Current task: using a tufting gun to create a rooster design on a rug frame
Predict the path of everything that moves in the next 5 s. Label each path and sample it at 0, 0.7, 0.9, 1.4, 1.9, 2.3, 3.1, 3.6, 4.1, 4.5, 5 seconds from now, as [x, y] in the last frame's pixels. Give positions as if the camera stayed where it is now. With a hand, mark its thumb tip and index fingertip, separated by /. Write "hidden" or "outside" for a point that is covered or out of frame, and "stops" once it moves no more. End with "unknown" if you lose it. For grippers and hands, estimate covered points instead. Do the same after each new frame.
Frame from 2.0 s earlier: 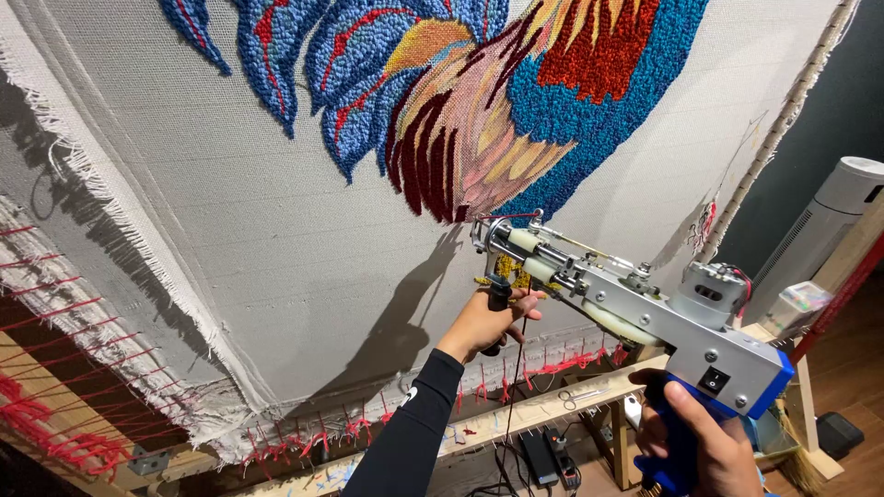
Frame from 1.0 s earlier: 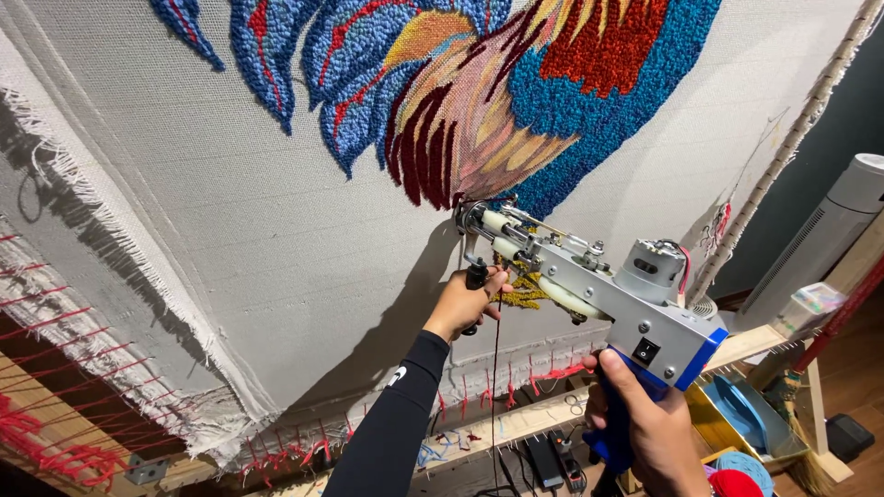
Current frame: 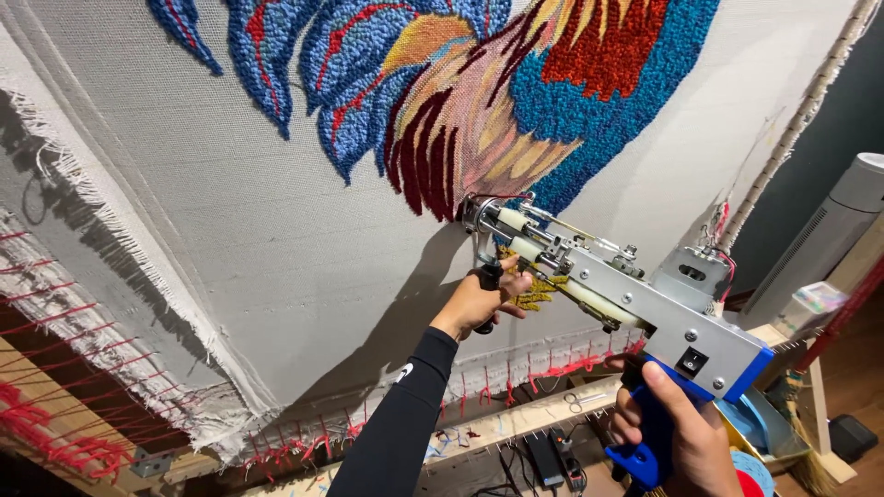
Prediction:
silver and blue tufting gun: [628, 298] [605, 280] [608, 274] [664, 313] [668, 325] [650, 318] [590, 294] [592, 285] [595, 275] [635, 293] [695, 312]
left hand: [527, 278]/[515, 257] [499, 260]/[503, 260] [501, 256]/[508, 254] [547, 286]/[550, 290] [552, 305]/[558, 305] [540, 305]/[540, 312] [501, 272]/[503, 267] [501, 261]/[499, 253] [500, 255]/[500, 246] [518, 284]/[520, 254] [557, 290]/[563, 276]
right hand: [653, 367]/[615, 365] [620, 343]/[580, 355] [621, 336]/[580, 345] [686, 404]/[647, 385] [689, 424]/[658, 401] [668, 406]/[641, 386] [589, 368]/[582, 364] [589, 357]/[573, 349] [591, 348]/[574, 347] [644, 381]/[610, 361] [717, 421]/[685, 397]

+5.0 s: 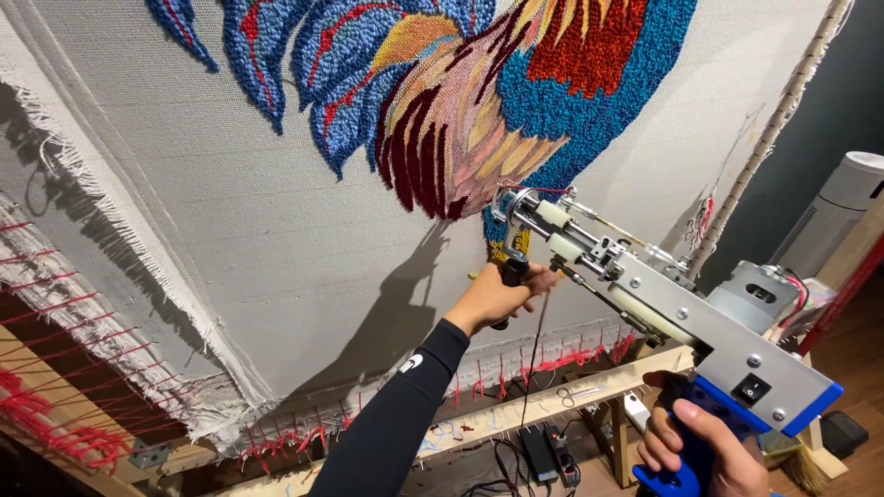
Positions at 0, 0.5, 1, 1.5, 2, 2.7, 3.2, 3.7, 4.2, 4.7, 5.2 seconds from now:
silver and blue tufting gun: [668, 304] [671, 304] [653, 314] [629, 317] [626, 312] [568, 295] [565, 290] [572, 277] [580, 274] [585, 275] [639, 306]
left hand: [538, 284]/[545, 271] [457, 221]/[458, 209] [466, 252]/[457, 247] [530, 306]/[528, 287] [524, 300]/[525, 310] [494, 269]/[494, 271] [486, 263]/[485, 263] [477, 256]/[478, 258] [481, 254]/[479, 257] [486, 252]/[485, 258] [534, 281]/[536, 273]
right hand: [687, 409]/[659, 387] [683, 405]/[663, 383] [675, 413]/[645, 388] [651, 412]/[619, 385] [645, 402]/[615, 378] [566, 368]/[561, 361] [561, 365]/[550, 358] [567, 353]/[548, 349] [575, 348]/[554, 343] [580, 353]/[561, 347] [654, 402]/[642, 375]

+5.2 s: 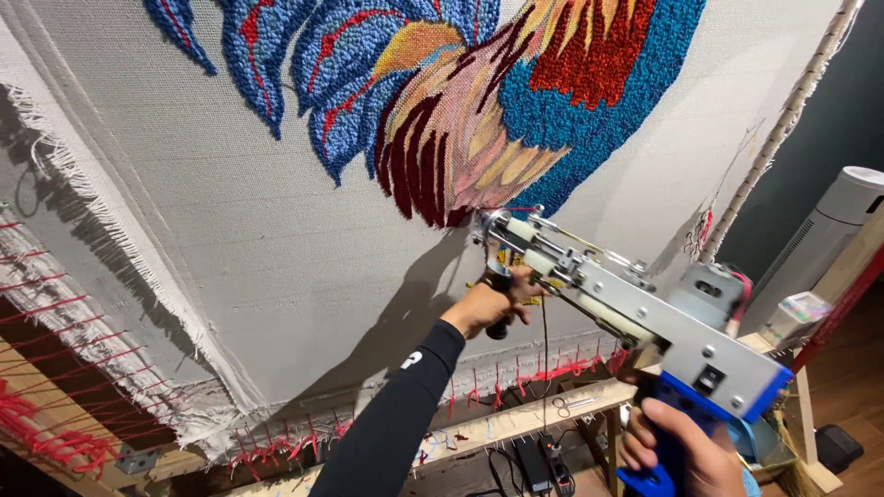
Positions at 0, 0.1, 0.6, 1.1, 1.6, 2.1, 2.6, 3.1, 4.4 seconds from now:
silver and blue tufting gun: [638, 312] [656, 319] [663, 327] [643, 311] [654, 317] [642, 334] [648, 335] [660, 336] [661, 348]
left hand: [533, 286]/[536, 278] [547, 287]/[552, 292] [542, 300]/[552, 300] [520, 292]/[535, 290] [526, 295]/[541, 291] [520, 311]/[535, 305] [471, 246]/[459, 239] [462, 220]/[456, 221] [462, 231]/[455, 231]
right hand: [653, 408]/[641, 381] [675, 418]/[653, 390] [685, 425]/[658, 408] [662, 402]/[630, 375] [674, 415]/[641, 386] [661, 432]/[629, 401] [665, 432]/[632, 399] [673, 432]/[641, 396] [678, 450]/[646, 409]

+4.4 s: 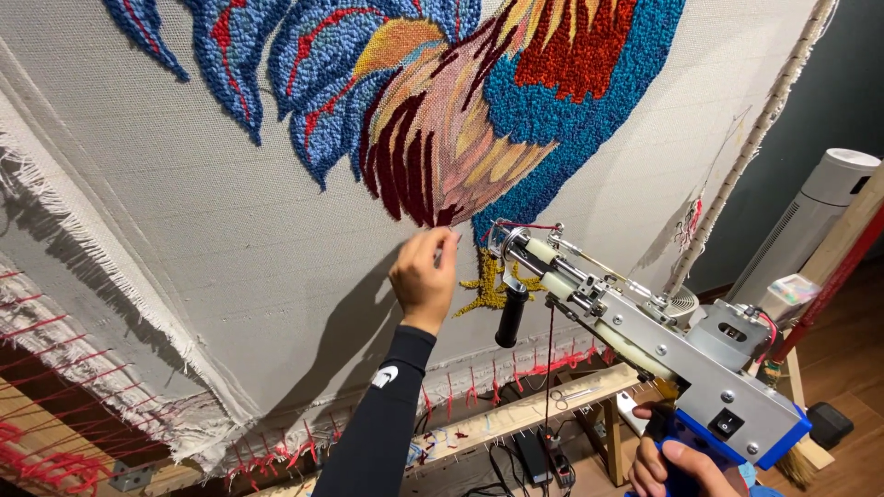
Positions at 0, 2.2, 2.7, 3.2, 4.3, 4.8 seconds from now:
silver and blue tufting gun: [655, 345] hidden hidden hidden [651, 335] [638, 330]
right hand: [675, 449]/[641, 407] [450, 242]/[455, 237] [442, 245]/[445, 220] [479, 266]/[457, 271] [685, 405]/[668, 408] [671, 395]/[642, 392]

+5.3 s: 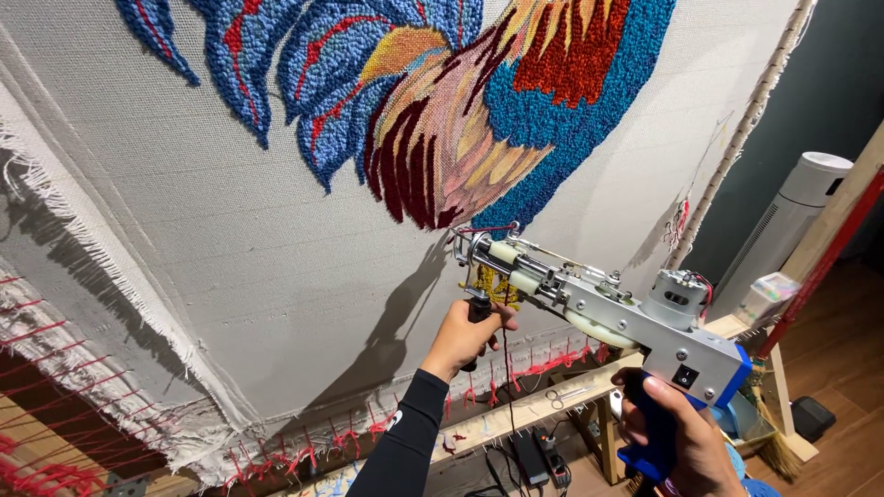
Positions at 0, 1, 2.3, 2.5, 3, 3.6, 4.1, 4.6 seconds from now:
silver and blue tufting gun: [617, 320] [616, 322] [562, 303] [557, 299] [555, 289] [558, 285] [615, 314] [640, 323]
left hand: [500, 314]/[511, 314] [499, 309]/[503, 320] [481, 282]/[481, 282] [473, 273]/[476, 282] [467, 267]/[467, 273] [471, 262]/[469, 274] [518, 293]/[524, 287] [511, 286]/[509, 280]
right hand: [649, 380]/[621, 383] [651, 383]/[619, 385] [575, 364]/[571, 366] [568, 356]/[554, 365] [564, 343]/[540, 358] [569, 341]/[545, 357] [643, 384]/[614, 387] [672, 396]/[628, 393]

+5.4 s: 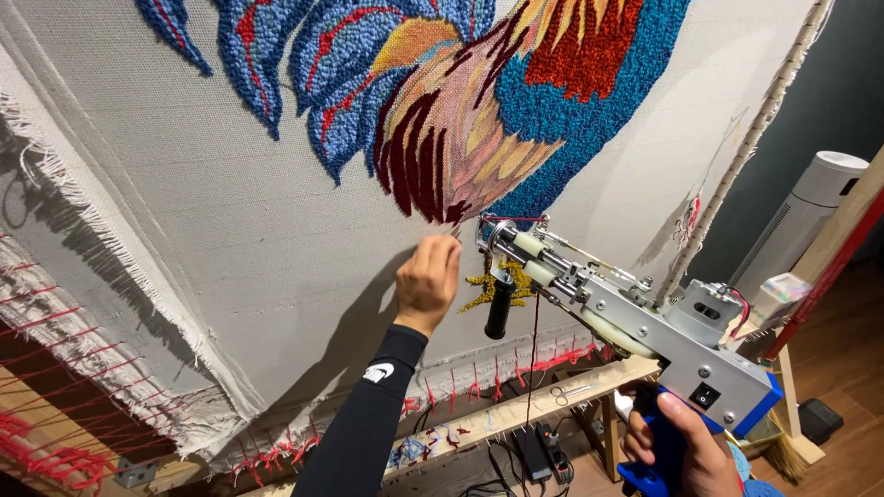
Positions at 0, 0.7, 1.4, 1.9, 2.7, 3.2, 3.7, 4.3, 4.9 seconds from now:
silver and blue tufting gun: [637, 323] [630, 317] [626, 316] [622, 307] [621, 283] [625, 290] [623, 288] [605, 282] [576, 277]
left hand: [457, 248]/[451, 244] [453, 225]/[448, 216] [455, 230]/[451, 220] [493, 285]/[485, 273] [509, 279]/[518, 294] [518, 284]/[528, 287] [518, 283]/[526, 291] [506, 272]/[513, 283] [480, 264]/[488, 266]
right hand: [670, 398]/[640, 390] [664, 390]/[622, 384] [660, 388]/[619, 383] [665, 384]/[619, 381] [682, 336]/[637, 347] [680, 350]/[637, 358] [674, 349]/[630, 354] [642, 344]/[604, 350] [593, 332]/[566, 347]

